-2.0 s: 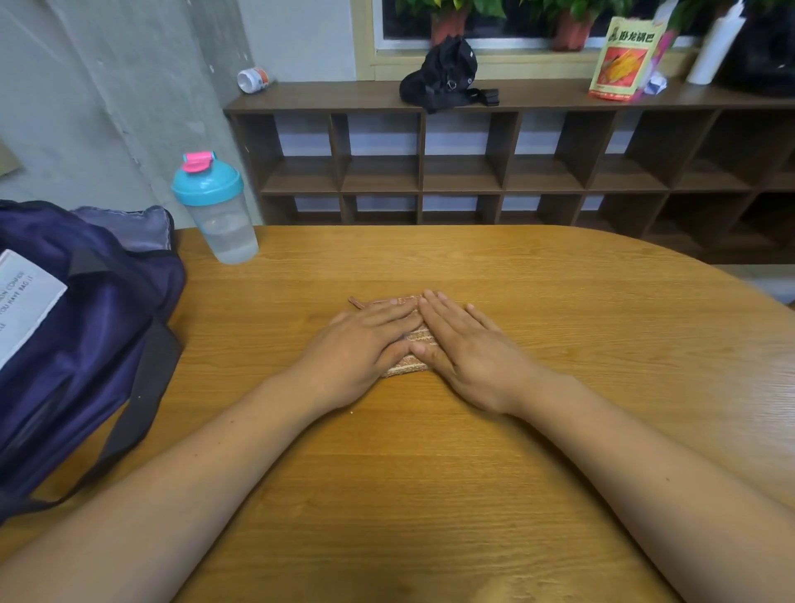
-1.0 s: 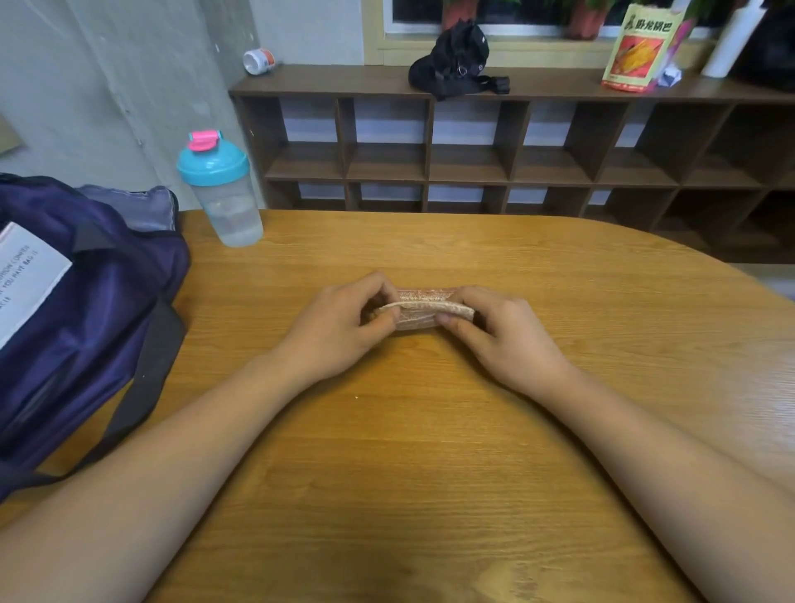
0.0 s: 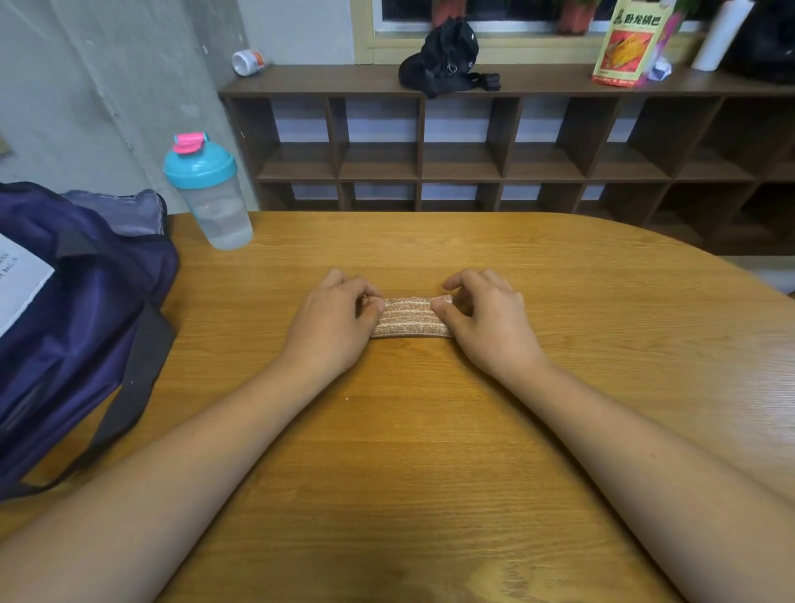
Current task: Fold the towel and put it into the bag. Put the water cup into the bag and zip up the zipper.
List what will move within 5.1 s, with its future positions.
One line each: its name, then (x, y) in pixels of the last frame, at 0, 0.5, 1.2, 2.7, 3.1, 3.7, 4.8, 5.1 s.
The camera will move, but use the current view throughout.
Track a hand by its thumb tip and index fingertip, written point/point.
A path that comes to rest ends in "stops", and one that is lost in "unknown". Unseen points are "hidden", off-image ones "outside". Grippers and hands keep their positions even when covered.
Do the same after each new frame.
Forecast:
small brown striped towel: (410, 317) (405, 327) (363, 325) outside outside outside hidden hidden
purple duffel bag: (57, 323) (57, 323) (57, 323) (57, 323) outside outside outside outside
left hand: (384, 299)/(382, 292) (382, 311)/(376, 303) (327, 301)/(329, 299) outside outside outside outside outside
right hand: (435, 302)/(445, 289) (433, 311)/(436, 310) (402, 303)/(396, 310) outside outside outside outside (106, 226)/(109, 200)

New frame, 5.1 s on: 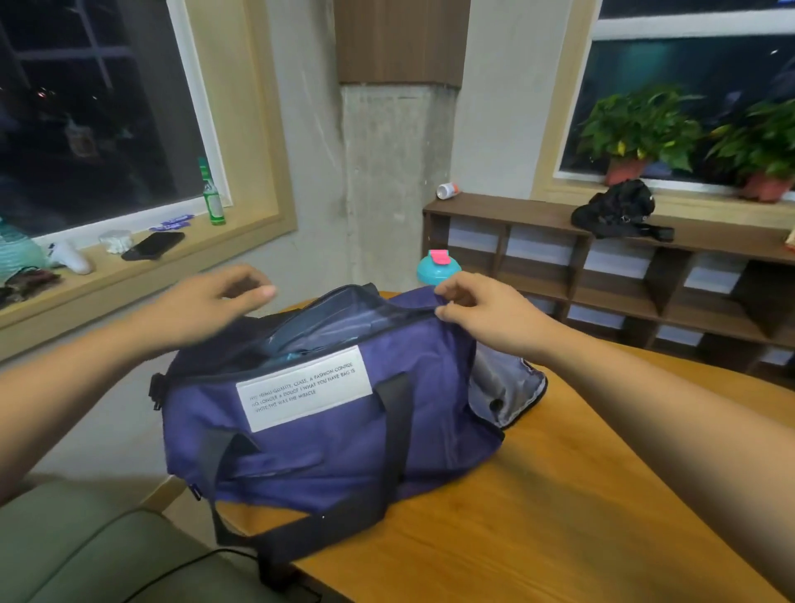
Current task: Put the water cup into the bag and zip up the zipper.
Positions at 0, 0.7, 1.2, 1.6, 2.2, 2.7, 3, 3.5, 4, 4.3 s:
purple duffel bag: (329, 404) (370, 406) (545, 410) (605, 428) (608, 443) (608, 443) (608, 443) (642, 445) (647, 453) (642, 453)
clear shaker cup with teal lid: (437, 274) (437, 274) (437, 274) (437, 274) (437, 274) (432, 290) (431, 294) (473, 286) (497, 309) (480, 311)
left hand: (275, 292)/(270, 295) (270, 332)/(273, 316) (444, 328)/(444, 308) (512, 329)/(511, 307) (430, 332)/(436, 337) (426, 350)/(426, 344) (447, 357)/(453, 345) (482, 372)/(484, 346) (473, 372)/(451, 380) (457, 370)/(441, 386)
right hand: (437, 312)/(434, 296) (503, 309)/(509, 321) (716, 332)/(727, 346) (786, 356)/outside (512, 286)/(522, 271) (415, 289)/(423, 244) (416, 295)/(418, 262) (464, 296)/(452, 249) (495, 322)/(485, 264) (480, 322)/(469, 265)

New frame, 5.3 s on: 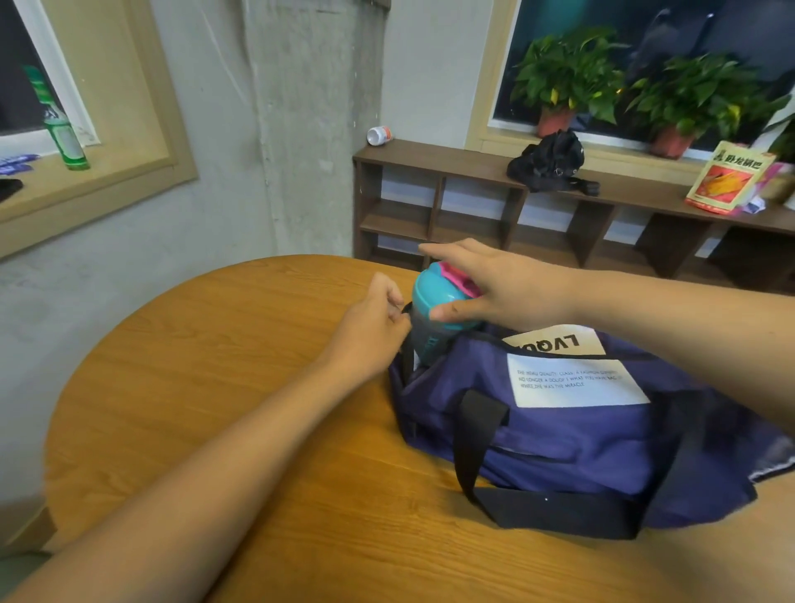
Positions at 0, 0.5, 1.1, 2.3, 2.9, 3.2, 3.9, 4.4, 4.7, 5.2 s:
purple duffel bag: (571, 416) (577, 415) (577, 402) (586, 397) (584, 400) (581, 407) (589, 403) (583, 400) (585, 386) (603, 387)
clear shaker cup with teal lid: (440, 308) (445, 305) (434, 291) (437, 305) stops
left hand: (406, 313)/(399, 303) (458, 332)/(419, 256) (447, 304)/(430, 244) (464, 291)/(466, 276) (438, 266)/(432, 261) (423, 267)/(426, 261) (472, 279)/(475, 261) (466, 286)/(466, 275) (437, 275)/(441, 270) (534, 278)/(519, 266)
right hand: (436, 315)/(423, 248) (475, 323)/(500, 341) (503, 279)/(512, 297) (529, 241)/(542, 255) (452, 272)/(496, 277) (428, 308)/(446, 266) (480, 252)/(479, 247) (508, 270)/(509, 266) (572, 269)/(577, 263) (701, 286)/(706, 278)

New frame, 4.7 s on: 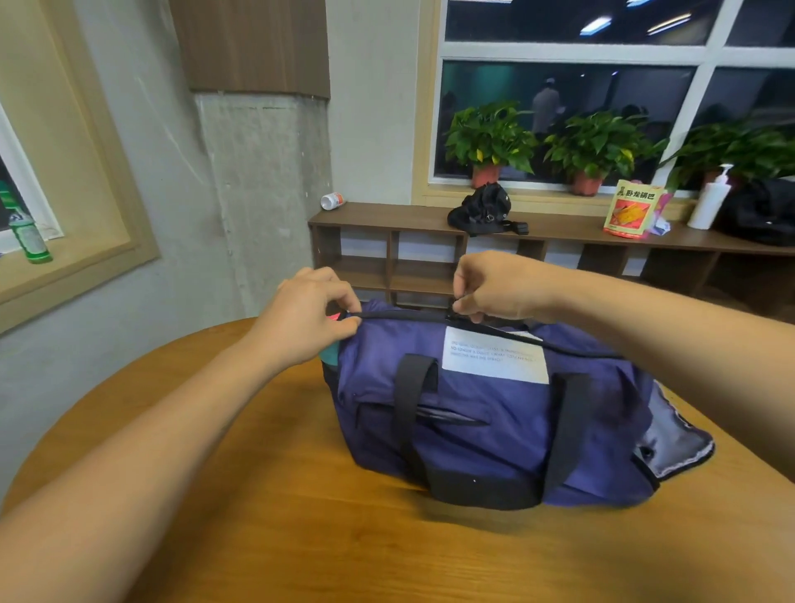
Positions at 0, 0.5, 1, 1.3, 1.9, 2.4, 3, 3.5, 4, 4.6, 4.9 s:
purple duffel bag: (491, 400) (505, 400) (517, 404) (509, 401) (487, 381) (488, 410) (495, 415) (492, 418) (489, 407) (486, 405) (474, 394)
left hand: (355, 322)/(357, 318) (426, 315)/(417, 307) (554, 331)/(542, 317) (529, 324)/(524, 317) (477, 287)/(475, 280) (457, 323)/(459, 304) (335, 386)/(319, 403) (334, 401)/(325, 396) (360, 409)/(376, 407) (408, 273)/(389, 265) (423, 275)/(409, 257)
right hand: (458, 304)/(461, 299) (553, 306)/(555, 300) (558, 307)/(562, 299) (592, 306)/(597, 296) (664, 299)/(672, 295) (604, 357)/(614, 337) (375, 443)/(384, 447) (367, 453)/(378, 431) (537, 536)/(511, 508) (536, 261)/(548, 260) (522, 294)/(518, 284)

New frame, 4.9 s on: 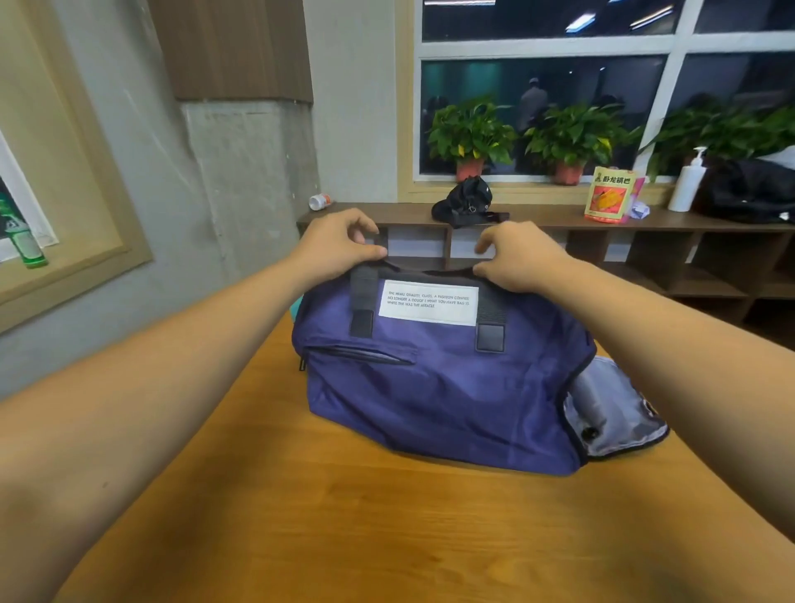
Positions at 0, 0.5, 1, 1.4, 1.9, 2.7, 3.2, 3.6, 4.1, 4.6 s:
purple duffel bag: (441, 361) (442, 383) (449, 370) (451, 368) (450, 369) (444, 368) (444, 368) (441, 362) (441, 363) (461, 373)
left hand: (388, 251)/(375, 235) (322, 284)/(316, 291) (300, 335)/(297, 346) (296, 334)/(292, 348) (306, 321)/(299, 335) (297, 317)/(292, 330) (299, 318)/(292, 333) (306, 327)/(296, 341) (359, 376)/(343, 368) (383, 338)/(359, 324)
right hand: (480, 264)/(477, 256) (393, 315)/(398, 320) (297, 362)/(319, 364) (307, 355)/(320, 358) (313, 357)/(320, 363) (381, 373)/(391, 389) (417, 383)/(430, 398) (446, 376)/(461, 382) (548, 295)/(544, 294) (550, 331)/(564, 337)

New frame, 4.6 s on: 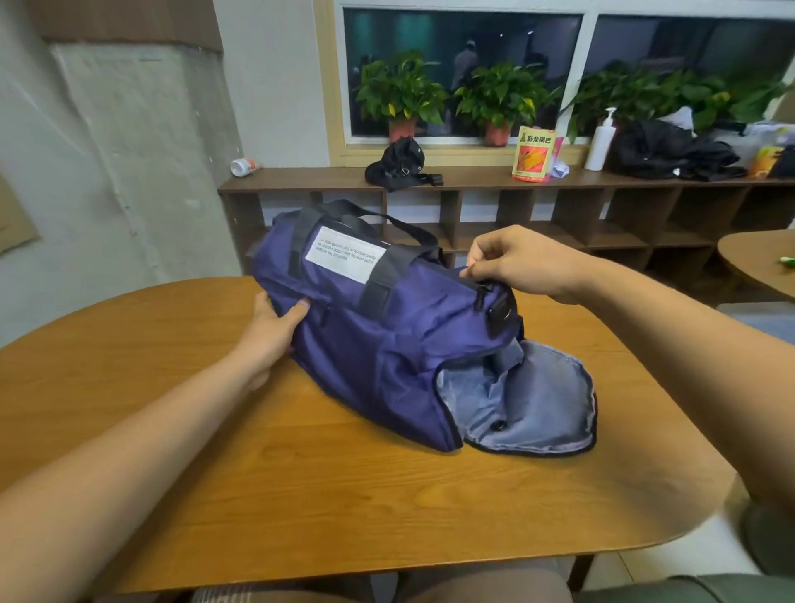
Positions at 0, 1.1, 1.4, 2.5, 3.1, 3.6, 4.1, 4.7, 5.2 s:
purple duffel bag: (385, 323) (399, 350) (402, 354) (388, 333) (382, 329) (366, 332) (359, 342) (346, 349) (332, 353)
left hand: (308, 298)/(283, 287) (483, 514)/(467, 481) (522, 575)/(519, 517) (502, 413)/(511, 407) (526, 386)/(515, 379) (514, 386)/(491, 384) (487, 378)/(472, 386) (417, 359)/(396, 363) (388, 367)/(371, 377)
right hand: (465, 275)/(478, 279) (516, 329)/(513, 341) (547, 409)/(535, 407) (507, 408)/(519, 415) (531, 392)/(526, 414) (521, 387)/(516, 412) (469, 408)/(489, 406) (447, 422)/(464, 419) (385, 396)/(414, 395)

